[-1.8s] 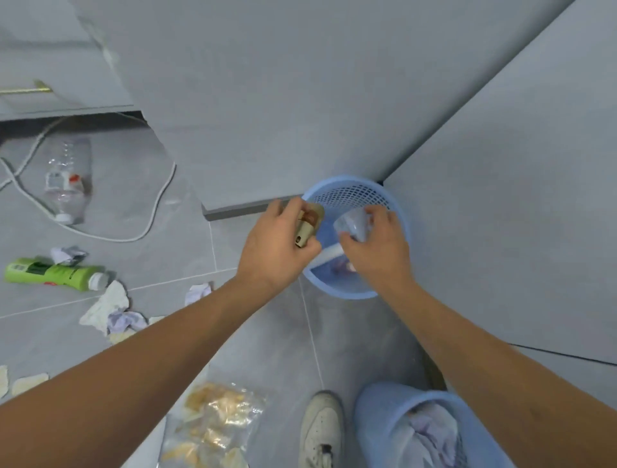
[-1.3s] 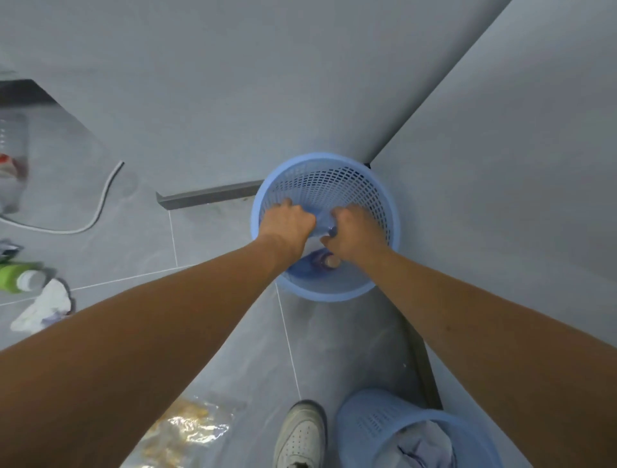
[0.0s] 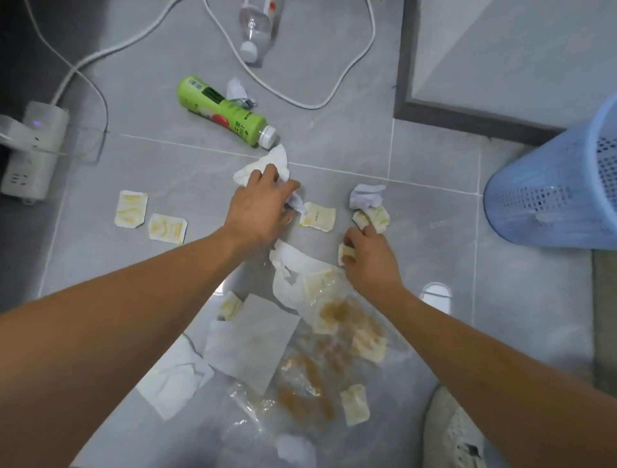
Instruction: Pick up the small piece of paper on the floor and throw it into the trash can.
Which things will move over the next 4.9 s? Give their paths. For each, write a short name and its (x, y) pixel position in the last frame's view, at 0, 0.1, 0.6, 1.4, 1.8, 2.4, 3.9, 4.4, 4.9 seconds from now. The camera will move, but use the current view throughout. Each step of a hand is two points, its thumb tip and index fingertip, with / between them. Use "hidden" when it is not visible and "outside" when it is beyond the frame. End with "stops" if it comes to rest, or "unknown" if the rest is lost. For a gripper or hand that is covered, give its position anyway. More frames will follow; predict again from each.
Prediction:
crumpled lavender paper: (295, 203) (297, 208) (443, 263) hidden hidden hidden hidden hidden hidden
small stained paper square: (346, 254) (348, 253) (537, 328) hidden hidden hidden hidden hidden hidden
crumpled white tissue: (265, 165) (265, 165) (265, 165) (265, 165) (265, 165) (275, 169) outside hidden hidden
crumpled lavender paper: (366, 196) (366, 196) (366, 196) (366, 196) (366, 196) (355, 204) outside hidden hidden
left hand: (287, 211)/(290, 188) (286, 211)/(286, 197) (458, 282)/(461, 260) outside (353, 264)/(337, 237) (275, 222)/(279, 186) outside (333, 249)/(325, 234) (322, 231)/(322, 219)
right hand: (351, 260)/(350, 249) (353, 260)/(351, 251) (505, 326)/(517, 317) outside (463, 283)/(460, 260) (361, 213)/(356, 195) outside (403, 267)/(397, 252) (368, 227)/(364, 215)

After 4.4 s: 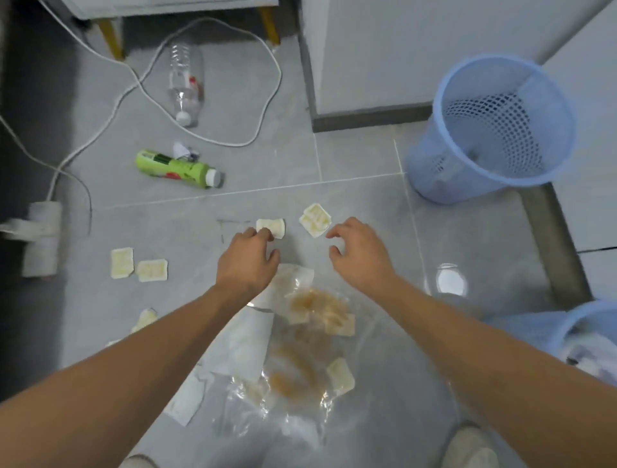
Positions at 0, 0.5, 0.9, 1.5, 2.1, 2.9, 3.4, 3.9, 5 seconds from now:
small stained paper square: (271, 228) (279, 233) (326, 287) outside hidden hidden hidden hidden hidden
small stained paper square: (315, 219) (310, 220) (379, 281) outside hidden hidden hidden hidden hidden
small stained paper square: hidden hidden (315, 236) (315, 236) (315, 236) (261, 237) (364, 320) outside hidden
small stained paper square: (152, 270) (152, 270) (152, 270) (152, 270) (152, 270) (170, 275) (304, 319) outside hidden
small pale paper square: (120, 348) (120, 348) (120, 348) (120, 348) (120, 348) (120, 348) (120, 348) hidden (137, 342)
left hand: (274, 249)/(268, 239) (276, 238)/(274, 229) (330, 288)/(323, 284) outside (261, 297)/(254, 279) (161, 286)/(159, 282) (299, 335)/(294, 334) outside (105, 362)/(101, 345)
right hand: (333, 248)/(328, 238) (315, 225)/(309, 216) (386, 286)/(378, 281) outside (331, 273)/(326, 256) (262, 241)/(261, 238) (367, 339)/(357, 319) outside (143, 331)/(136, 311)

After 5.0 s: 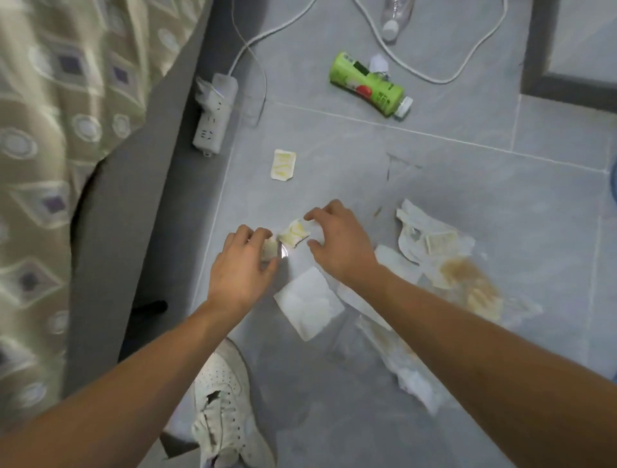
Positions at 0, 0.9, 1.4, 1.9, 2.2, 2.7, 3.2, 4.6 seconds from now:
small stained paper square: (282, 165) (282, 165) (282, 165) (282, 165) (282, 165) (291, 168) (289, 253) hidden
small pale paper square: (270, 248) (522, 290) outside hidden hidden hidden hidden hidden
creased stained paper square: (294, 234) outside outside hidden hidden hidden hidden hidden
square white tissue: (309, 303) (309, 303) (309, 303) (309, 303) (309, 303) (309, 303) (291, 311) outside
left hand: (276, 254)/(270, 237) outside outside (591, 277)/(588, 242) (320, 198)/(317, 174) (279, 199)/(293, 184) (284, 255)/(287, 252) outside
right hand: (312, 238)/(308, 217) outside outside outside (364, 211)/(364, 183) (317, 276)/(317, 253) (318, 335)/(304, 309) outside

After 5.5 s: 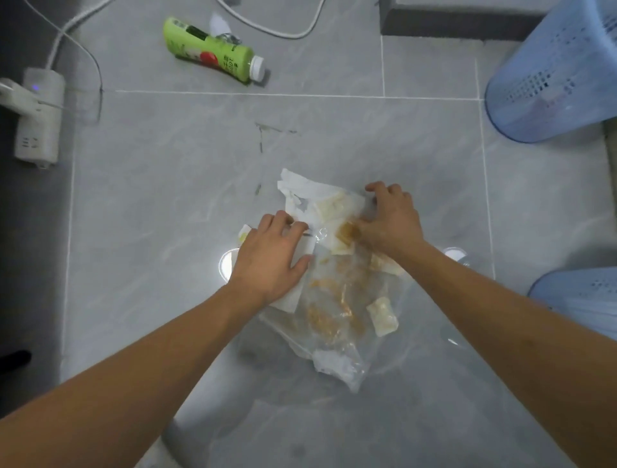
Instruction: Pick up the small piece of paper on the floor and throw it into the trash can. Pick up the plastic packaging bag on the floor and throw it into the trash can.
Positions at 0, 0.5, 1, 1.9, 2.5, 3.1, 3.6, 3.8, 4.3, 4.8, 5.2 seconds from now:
stained clear plastic packaging bag: (342, 285) (352, 266) (367, 248) (491, 191) outside outside outside outside outside outside (610, 306)
left hand: (308, 254)/(303, 228) (318, 259)/(306, 229) (319, 218)/(321, 224) (397, 158)/(428, 153) outside unknown
right hand: (357, 222)/(367, 193) (389, 205)/(386, 201) (436, 234)/(452, 223) (591, 221)/(591, 197) outside unknown

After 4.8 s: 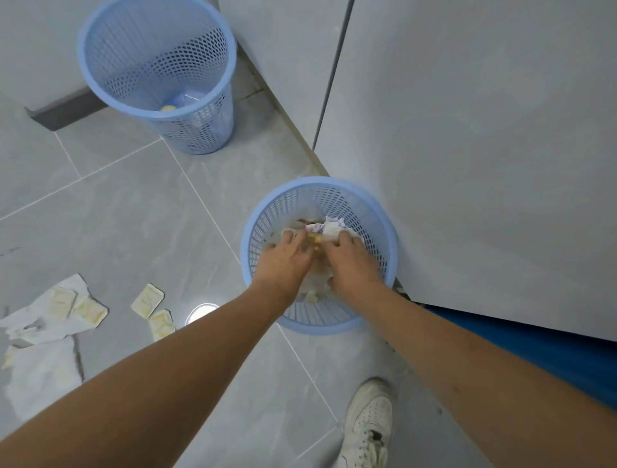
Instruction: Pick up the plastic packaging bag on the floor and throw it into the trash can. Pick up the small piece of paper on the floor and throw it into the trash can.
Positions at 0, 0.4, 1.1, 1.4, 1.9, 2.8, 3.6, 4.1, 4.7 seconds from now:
stained clear plastic packaging bag: (317, 259) (310, 244) (310, 254) stops
small stained paper square: (148, 300) (148, 300) (148, 300) (148, 300) (148, 300) (280, 248) hidden hidden hidden
small stained paper square: (161, 324) (161, 324) (161, 324) (161, 324) (153, 329) (313, 257) hidden hidden hidden
small stained paper square: (62, 302) (62, 302) (62, 302) (62, 302) (62, 302) (62, 302) (62, 302) (65, 304) (79, 305)
small stained paper square: (91, 311) (91, 311) (91, 311) (91, 311) (91, 311) (91, 311) (91, 311) (85, 314) (112, 303)
left hand: (298, 281)/(307, 241) (296, 284)/(301, 251) (140, 303)/(151, 275) outside/(2, 359) (97, 343)/(103, 316) (265, 256)/(271, 244) outside (37, 329)/(36, 305) (55, 320)/(52, 314)
right hand: (332, 275)/(329, 249) (320, 272)/(322, 246) (208, 268)/(188, 255) (99, 345)/(83, 331) (149, 343)/(148, 320) (306, 263)/(305, 255) (63, 369)/(52, 360) (82, 328)/(73, 308) (104, 315)/(101, 304)

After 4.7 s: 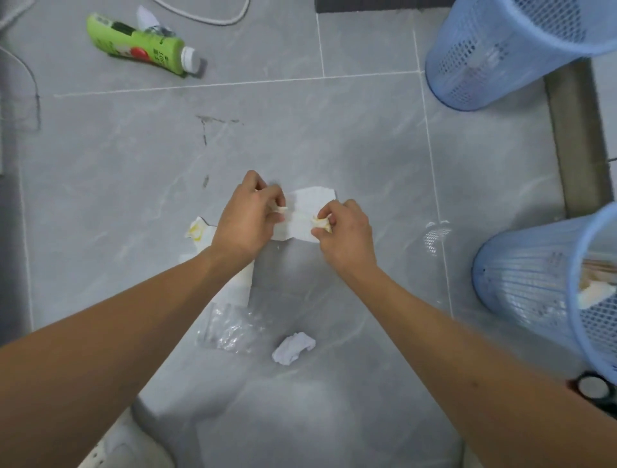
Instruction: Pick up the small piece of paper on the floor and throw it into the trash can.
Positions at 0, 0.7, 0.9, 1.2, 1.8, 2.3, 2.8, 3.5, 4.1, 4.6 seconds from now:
small stained paper square: (280, 208) outside outside hidden hidden hidden hidden hidden hidden hidden
small stained paper square: (322, 224) outside outside hidden hidden hidden hidden hidden hidden hidden
torn white tissue: (303, 212) (303, 212) (303, 212) (303, 212) (314, 199) (318, 224) (480, 231) outside hidden hidden
large flat white tissue: (234, 285) (234, 285) (234, 285) (234, 285) (224, 254) (268, 267) (479, 305) outside hidden hidden
small yellow-stained paper square: (198, 231) (198, 231) (198, 231) (198, 231) (198, 231) (198, 231) (198, 231) (198, 231) (198, 231) (217, 252)
left hand: (275, 215)/(278, 208) outside outside (464, 272)/(463, 251) (234, 297)/(234, 266) (267, 283)/(259, 281) (477, 270)/(476, 273) outside (197, 269)/(197, 243) (214, 257)/(214, 248)
right hand: (316, 233)/(319, 221) outside outside (529, 274)/(526, 255) (305, 234)/(309, 204) (345, 237)/(338, 234) (549, 272)/(551, 264) outside (283, 289)/(279, 268) (283, 275)/(271, 261)

